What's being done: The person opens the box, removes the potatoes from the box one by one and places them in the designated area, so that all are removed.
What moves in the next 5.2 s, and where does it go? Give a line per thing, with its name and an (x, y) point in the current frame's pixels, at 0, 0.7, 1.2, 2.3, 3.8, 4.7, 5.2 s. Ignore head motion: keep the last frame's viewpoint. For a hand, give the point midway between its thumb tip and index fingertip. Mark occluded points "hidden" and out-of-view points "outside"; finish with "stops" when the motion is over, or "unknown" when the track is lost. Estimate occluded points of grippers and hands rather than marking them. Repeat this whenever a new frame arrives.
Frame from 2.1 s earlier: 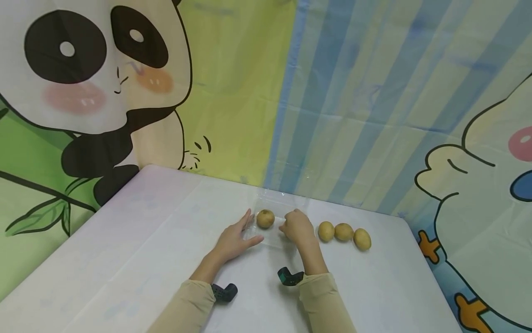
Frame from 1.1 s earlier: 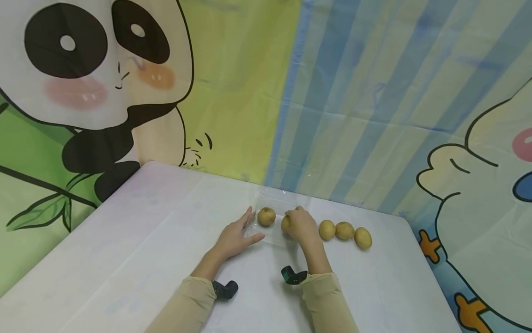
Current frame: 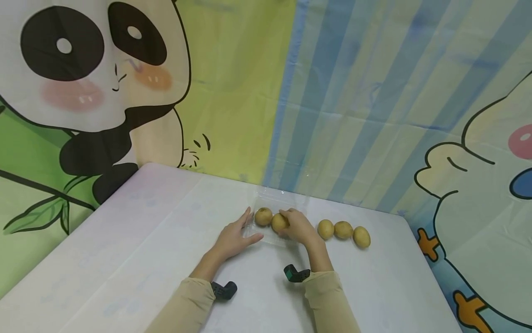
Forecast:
light yellow oval potato: (280, 223) (279, 224) (279, 224) (284, 224) (304, 220) (327, 230) (332, 238)
right hand: (277, 223) (274, 224) (274, 224) (279, 224) (300, 222) (323, 231) (330, 238)

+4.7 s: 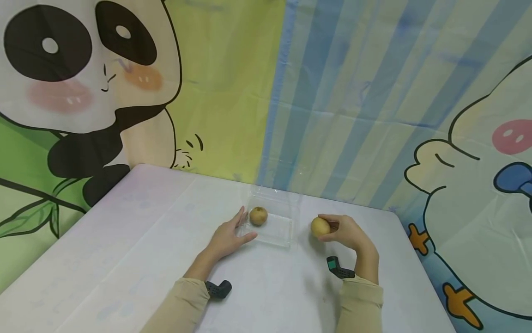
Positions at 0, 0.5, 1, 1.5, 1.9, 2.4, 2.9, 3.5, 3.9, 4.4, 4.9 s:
light yellow oval potato: (320, 228) (325, 235) (327, 238) (325, 241) stops
right hand: (317, 229) (323, 235) (325, 239) (323, 239) (324, 242) (323, 244) (324, 245) (328, 245) (326, 243) (327, 242) (318, 208)

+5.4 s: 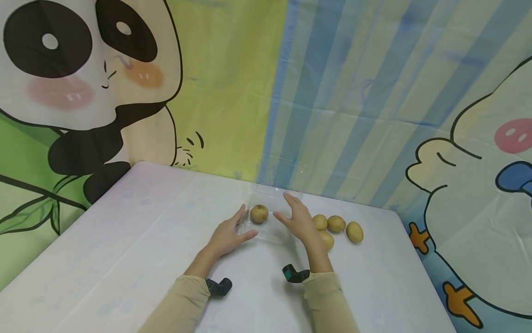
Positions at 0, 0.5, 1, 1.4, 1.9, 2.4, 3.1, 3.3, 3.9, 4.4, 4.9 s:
right hand: (277, 203) (271, 209) (266, 216) (265, 218) (260, 214) (256, 213) (254, 213) (254, 214) (254, 213) (256, 209) (260, 209)

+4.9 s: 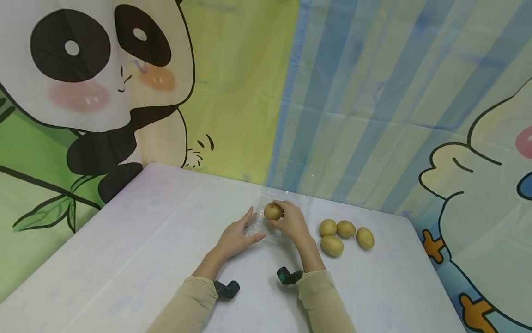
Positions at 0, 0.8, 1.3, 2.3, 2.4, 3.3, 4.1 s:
brownish yellow spotted potato: (273, 212) (279, 212) (285, 213) (303, 215) (306, 216) (328, 228) (344, 236)
right hand: (268, 212) (276, 213) (281, 215) (299, 216) (302, 216) (324, 230) (341, 237)

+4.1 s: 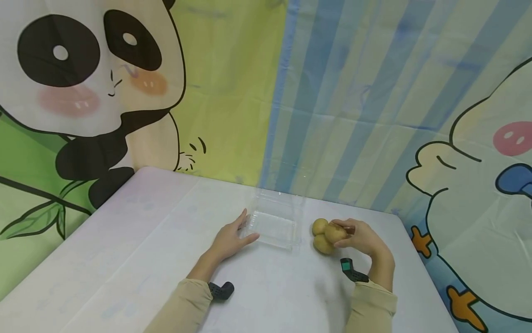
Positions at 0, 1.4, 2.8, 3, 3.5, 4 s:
brownish yellow spotted potato: (335, 234) (347, 247) stops
right hand: (333, 235) (344, 247) stops

